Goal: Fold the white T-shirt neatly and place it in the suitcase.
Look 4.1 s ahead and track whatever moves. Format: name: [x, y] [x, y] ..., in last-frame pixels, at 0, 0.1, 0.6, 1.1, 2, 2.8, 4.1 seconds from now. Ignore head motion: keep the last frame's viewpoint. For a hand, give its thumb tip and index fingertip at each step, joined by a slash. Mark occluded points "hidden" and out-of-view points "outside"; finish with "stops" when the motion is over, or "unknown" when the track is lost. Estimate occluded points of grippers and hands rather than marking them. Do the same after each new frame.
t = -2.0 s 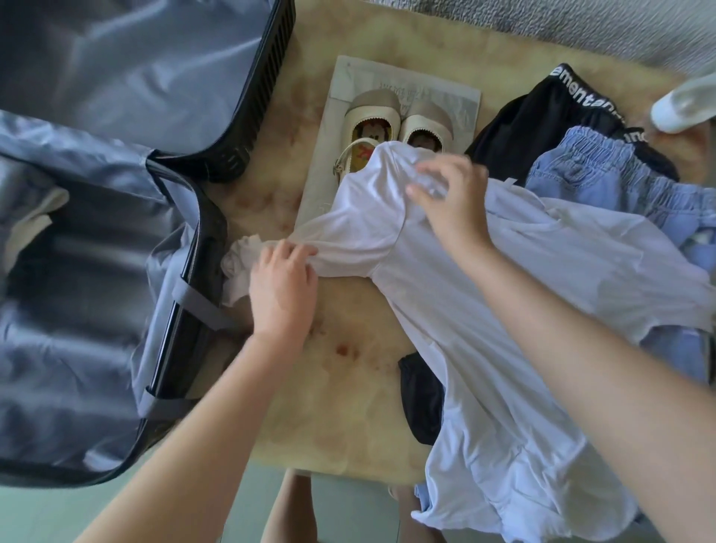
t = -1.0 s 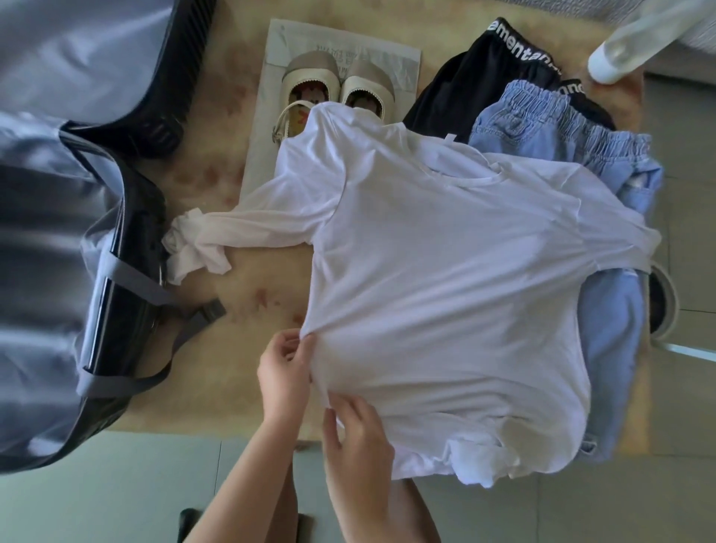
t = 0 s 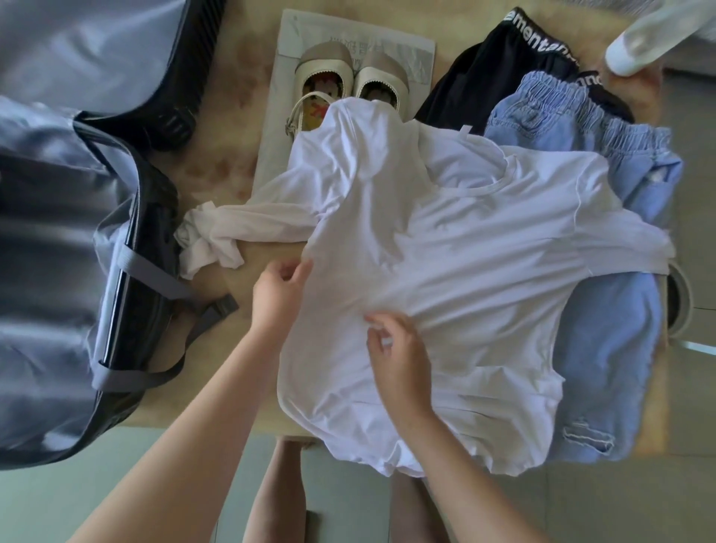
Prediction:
white long-sleeved T-shirt: [431, 291] [438, 283] [436, 285] [434, 292] [435, 283] [433, 282] [450, 306]
left hand: [308, 258]/[301, 261] [316, 240]/[304, 241] [280, 222]/[272, 223] [385, 137]/[395, 115] [381, 95]/[387, 85] [458, 389]/[469, 351] [377, 437]/[379, 446]
right hand: [372, 327]/[364, 314] [389, 288]/[382, 273] [390, 285]/[391, 253] [525, 182]/[513, 155] [525, 128]/[533, 125] [546, 377]/[569, 406] [463, 461]/[457, 457]

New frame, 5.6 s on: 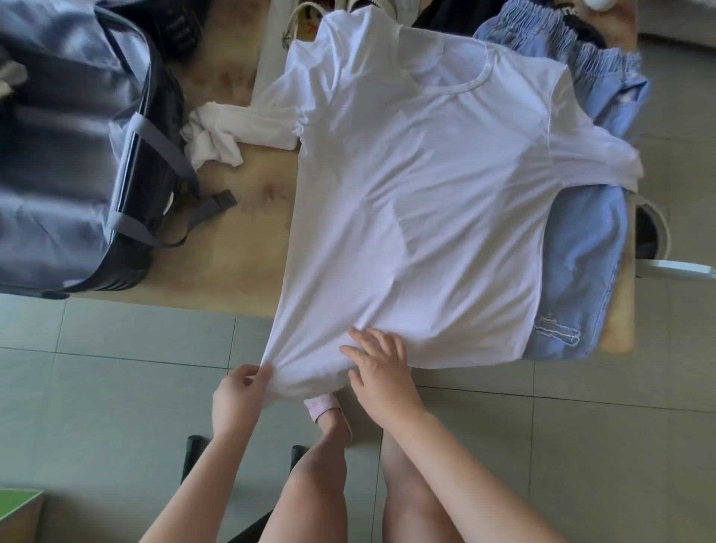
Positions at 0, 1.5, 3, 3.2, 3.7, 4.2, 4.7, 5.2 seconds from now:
white long-sleeved T-shirt: [420, 218] [431, 200] [434, 187] [427, 190] [423, 186] [434, 179] [409, 199] [432, 177]
left hand: [269, 364]/[266, 370] [373, 286]/[368, 258] [483, 201]/[489, 165] [525, 198]/[537, 151] [517, 196]/[528, 158] [489, 141]/[501, 147] [470, 168]/[477, 171] [453, 169]/[463, 173]
right hand: [355, 374]/[344, 357] [463, 310]/[482, 279] [589, 194]/[601, 174] [618, 176]/[628, 154] [659, 145]/[656, 153] [551, 138]/[536, 126] [550, 215]/[560, 198] [535, 184]/[539, 188]

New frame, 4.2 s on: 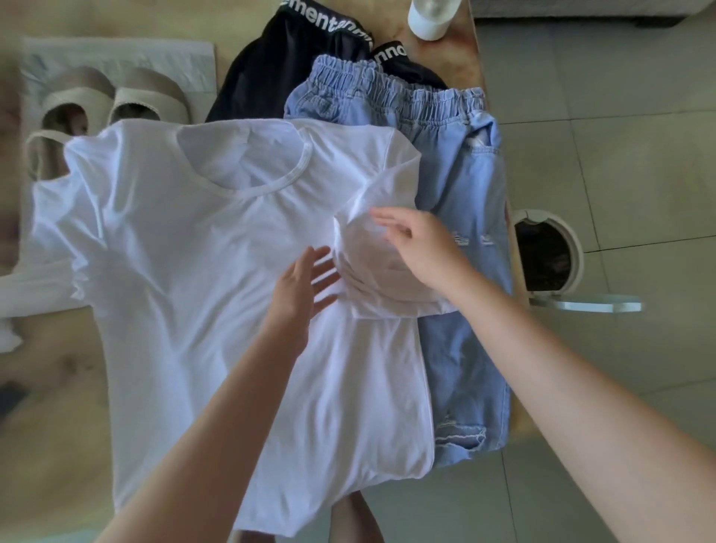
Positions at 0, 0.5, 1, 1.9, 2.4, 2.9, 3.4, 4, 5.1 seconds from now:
left hand: [313, 250]/[332, 250] [301, 286]/[316, 279] [276, 296]/[295, 291] [166, 290]/[169, 285] [84, 236]/[86, 226] [90, 214]/[66, 184] [257, 269]/[253, 223] [378, 170]/[375, 143] [310, 250]/[314, 205]
right hand: [385, 229]/[370, 214] [422, 298]/[428, 277] [372, 300]/[375, 307] [317, 232]/[310, 212] [285, 169]/[291, 164] [307, 178]/[307, 157] [351, 245]/[388, 206] [369, 267]/[390, 260] [358, 274]/[366, 241]

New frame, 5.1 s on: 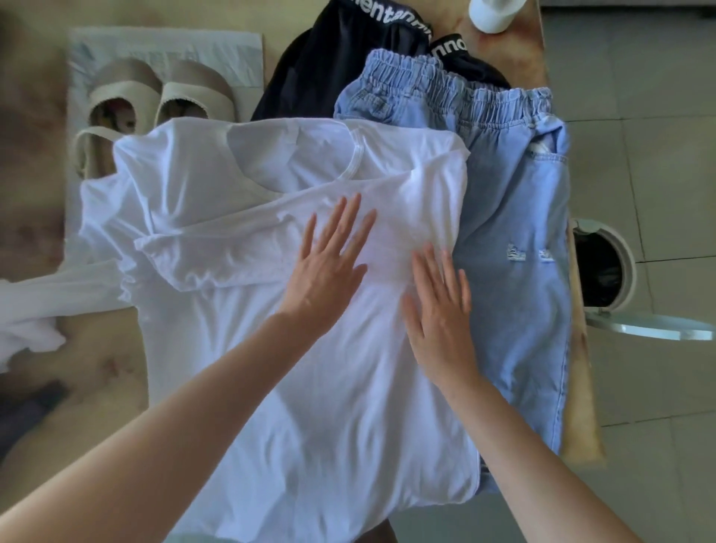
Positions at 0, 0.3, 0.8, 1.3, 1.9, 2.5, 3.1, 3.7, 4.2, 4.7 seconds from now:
white long-sleeved T-shirt: [302, 319] [300, 320] [296, 330] [283, 328] [265, 332] [267, 334] [191, 355] [254, 335] [289, 325] [290, 320]
left hand: [359, 261]/[366, 213] [275, 282]/[260, 235] [155, 304]/[143, 298] [175, 267]/[156, 280] [161, 272]/[159, 287] [60, 338]/[15, 350] [13, 296]/[0, 297] [192, 309]/[190, 299] [161, 263]/[159, 232] [119, 219]/[113, 220]
right hand: [408, 289]/[417, 253] [337, 283]/[351, 241] [215, 248]/[206, 215] [130, 224]/[137, 222] [108, 207]/[120, 204] [98, 263]/[77, 241] [41, 253]/[40, 245] [244, 224]/[224, 217] [236, 260]/[290, 218] [378, 235]/[366, 202]

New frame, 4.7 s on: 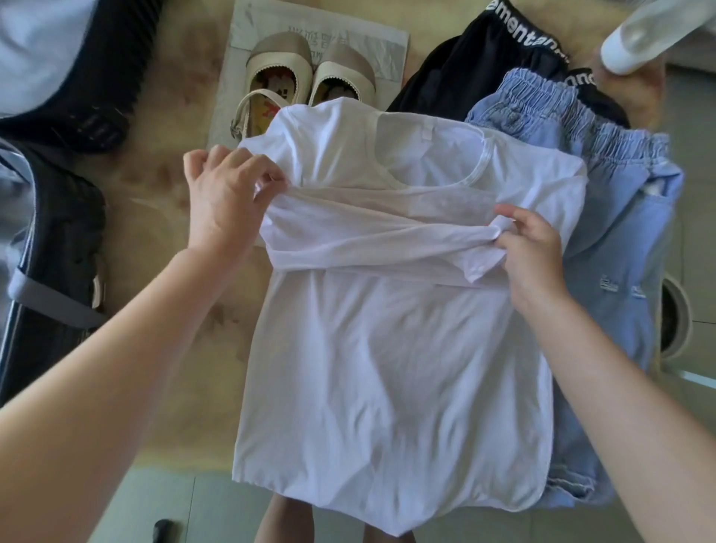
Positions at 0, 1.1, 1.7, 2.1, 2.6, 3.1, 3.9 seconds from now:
left hand: [279, 177]/[270, 178] [277, 157]/[256, 144] [305, 282]/[279, 264] [287, 251]/[282, 247] [240, 275]/[242, 270] [260, 249]/[258, 241] [251, 242]/[232, 235]
right hand: [496, 240]/[494, 208] [492, 206]/[496, 214] [540, 203]/[538, 210] [521, 210]/[521, 215] [514, 218]/[518, 221] [220, 165]/[254, 149] [344, 114]/[345, 107]

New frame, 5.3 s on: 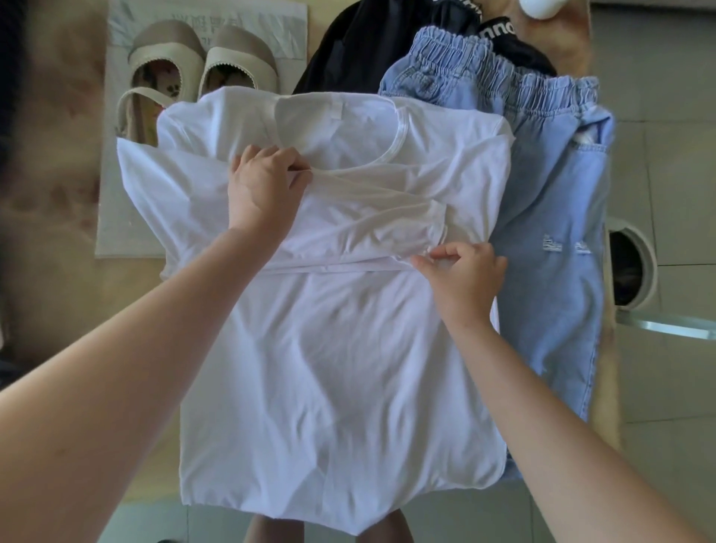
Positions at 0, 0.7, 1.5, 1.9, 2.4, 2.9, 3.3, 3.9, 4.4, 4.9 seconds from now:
white long-sleeved T-shirt: [336, 297] [338, 295] [335, 293] [333, 293] [337, 297] [336, 296] [340, 295] [279, 318] [233, 329] [235, 325]
left hand: [299, 162]/[297, 161] [300, 158]/[298, 157] [353, 260]/[337, 211] [378, 240]/[363, 191] [461, 273]/[461, 250] [518, 265]/[470, 247] [469, 267]/[463, 250] [299, 306]/[316, 303] [146, 318]/[162, 308] [165, 294]/[167, 289]
right hand: [409, 251]/[431, 250] [446, 261]/[453, 260] [451, 190]/[465, 184] [450, 220]/[496, 202] [503, 151]/[515, 167] [523, 123]/[535, 125] [532, 117]/[538, 120] [313, 117]/[310, 112] [146, 119]/[139, 137] [150, 154]/[122, 145]

